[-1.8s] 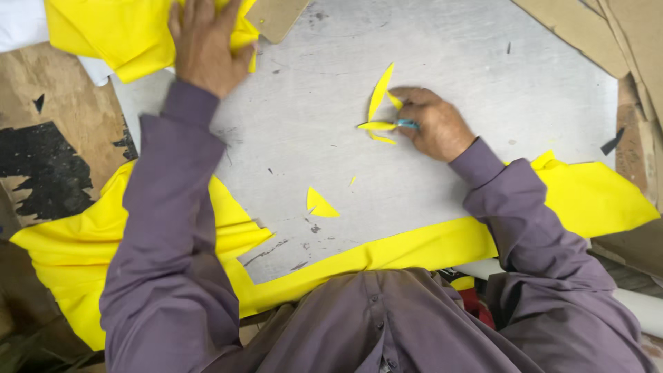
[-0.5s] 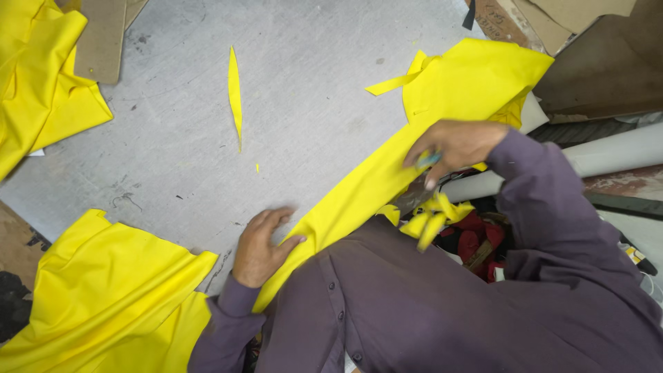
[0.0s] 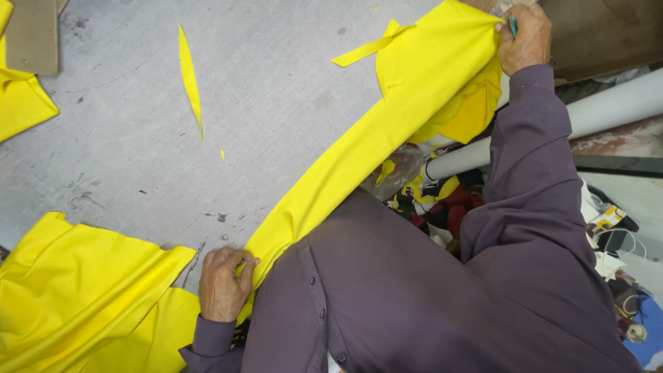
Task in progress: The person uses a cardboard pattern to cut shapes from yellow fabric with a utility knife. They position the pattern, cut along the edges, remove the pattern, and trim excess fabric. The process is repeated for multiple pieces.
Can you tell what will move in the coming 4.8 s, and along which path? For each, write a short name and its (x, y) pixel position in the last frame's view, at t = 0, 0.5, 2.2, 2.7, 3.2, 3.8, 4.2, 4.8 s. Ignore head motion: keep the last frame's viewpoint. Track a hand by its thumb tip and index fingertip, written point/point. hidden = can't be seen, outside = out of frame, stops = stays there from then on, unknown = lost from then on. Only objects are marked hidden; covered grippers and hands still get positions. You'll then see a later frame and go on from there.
teal utility knife: (513, 25) (532, 44) (464, 163) outside (354, 77) (439, 54) (458, 23) outside
large yellow fabric sheet: (347, 161) (397, 163) (400, 173) (332, 126) (239, 137) (253, 131) (277, 148) (253, 138)
left hand: (257, 261)/(248, 252) (333, 213)/(277, 148) (368, 194)/(356, 170) (209, 265)/(221, 259) (279, 316)/(277, 320) (194, 272)/(188, 276) (218, 342)/(210, 351) (90, 243)/(53, 251)
right hand: (498, 19)/(502, 14) (499, 36)/(492, 32) (460, 154)/(460, 150) outside (353, 68)/(339, 57) (428, 48)/(425, 41) (439, 25)/(450, 26) outside

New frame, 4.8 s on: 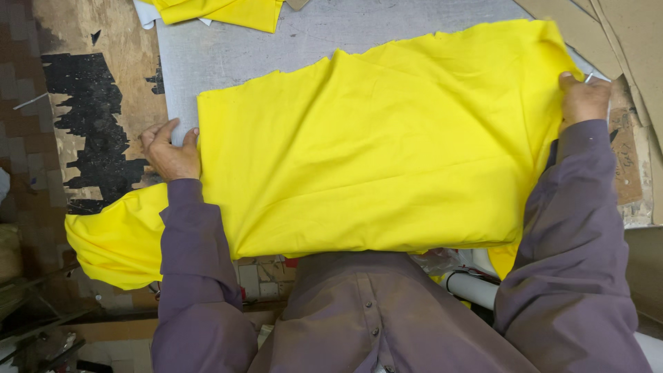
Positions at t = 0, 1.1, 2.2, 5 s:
teal utility knife: (588, 79) hidden (569, 108) (569, 108)
large yellow fabric sheet: (373, 155) (370, 182) (350, 153) (333, 211)
left hand: (199, 131)/(176, 117) (69, 146)/(65, 142) (129, 98)/(113, 97) (286, 119)/(245, 82)
right hand: (562, 63)/(564, 60) (607, 141)/(608, 129) (412, 126)/(463, 82) outside

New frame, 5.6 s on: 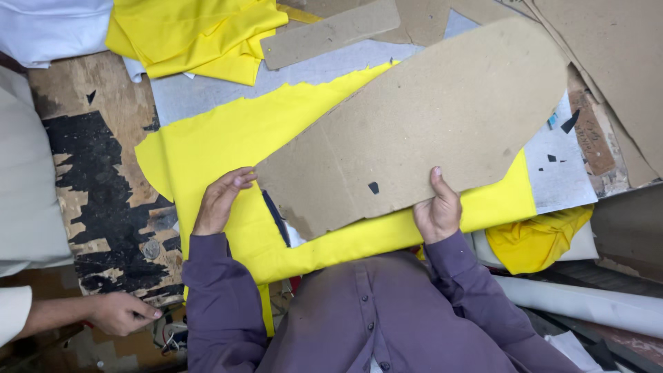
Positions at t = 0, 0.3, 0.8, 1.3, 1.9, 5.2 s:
cardboard sleeve pattern: (414, 135) (383, 143) (365, 145) (363, 139) (365, 137) (375, 137)
left hand: (237, 176)/(248, 168) (253, 211)/(240, 194) (238, 202)/(234, 191) (231, 186)/(224, 180) (233, 175)/(228, 176) (252, 203)/(241, 190)
right hand: (437, 168)/(433, 152) (419, 172)/(408, 160) (466, 153)/(470, 157) (506, 119)/(509, 112) (507, 111)/(512, 104) (498, 107)/(500, 97)

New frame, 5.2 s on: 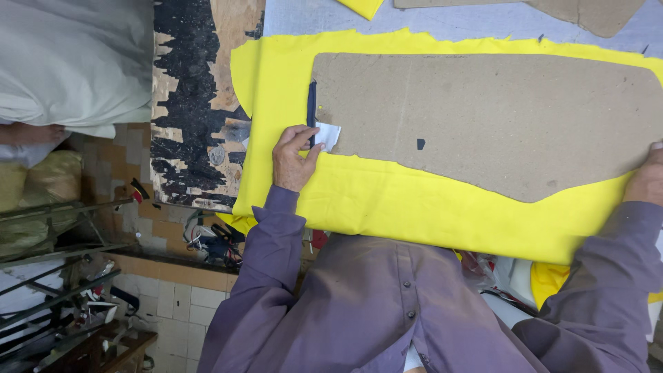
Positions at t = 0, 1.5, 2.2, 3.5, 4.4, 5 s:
teal utility knife: outside outside outside (563, 102) (312, 136) (309, 139)
cardboard sleeve pattern: (482, 122) (468, 114) (466, 121) stops
left hand: (323, 146)/(317, 129) (345, 156)/(324, 113) (356, 147)/(322, 114) (364, 145)/(326, 112) (373, 141)/(347, 125) (375, 143)/(348, 129)
right hand: (649, 136)/(656, 125) (660, 160)/outside (615, 7)/outside (574, 97)/(560, 97) (331, 124)/(309, 130) (325, 128)/(309, 134)

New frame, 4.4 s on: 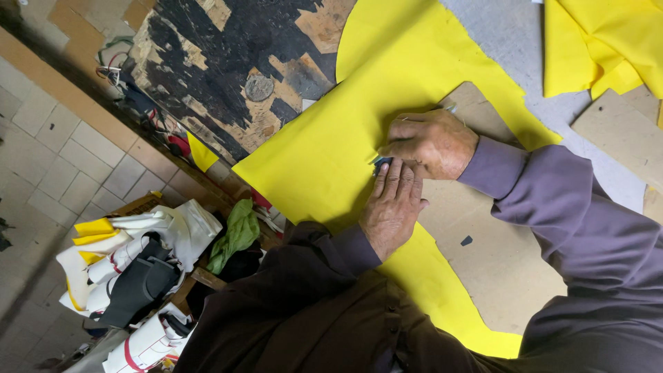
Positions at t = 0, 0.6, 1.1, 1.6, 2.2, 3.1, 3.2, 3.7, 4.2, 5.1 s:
teal utility knife: (381, 157) (376, 160) (423, 124) (530, 38) (556, 127) (589, 240) (604, 262) (617, 273) (629, 284) outside
long yellow offcut strip: hidden hidden hidden hidden hidden hidden hidden (541, 173) (541, 173) (527, 47)
left hand: (427, 203)/(416, 166) (426, 206)/(413, 170) (423, 207)/(413, 167) (420, 205)/(410, 166) (458, 140)/(467, 108) (461, 136)/(463, 88) (460, 135)/(462, 88) (453, 132)/(452, 88) (460, 133)/(460, 88) (465, 135)/(465, 102)
right hand: (410, 163)/(384, 151) (401, 163)/(381, 156) (407, 163)/(396, 149) (505, 75)/(485, 60) (490, 111)/(493, 99) (561, 222)/(565, 215) (576, 242)/(581, 234) (623, 326)/(624, 319) (607, 284)/(635, 275) (610, 149)/(630, 134)

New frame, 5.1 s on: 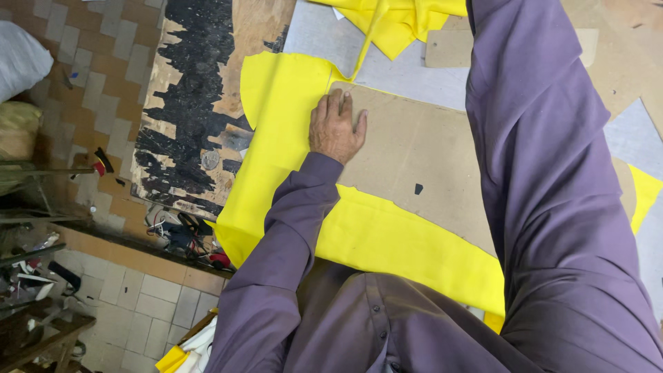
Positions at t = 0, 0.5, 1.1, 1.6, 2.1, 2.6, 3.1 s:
teal utility knife: (534, 55) outside (439, 52) (401, 90) (345, 10) (539, 244) (653, 208)
long yellow offcut strip: (368, 41) (416, 51) (418, 49) (418, 49) (410, 41) (373, 48) (373, 48)
left hand: (364, 114)/(347, 94) (365, 114)/(341, 94) (362, 126)/(340, 94) (363, 115)/(339, 92) (364, 113)/(343, 89) (355, 115)/(342, 92) (567, 228)/(609, 167)
right hand: (467, 61)/(472, 44) (479, 14)/outside (358, 90)/(351, 79) (377, 97)/(374, 84) (318, 23)/outside (528, 255)/(537, 237) (641, 210)/(660, 190)

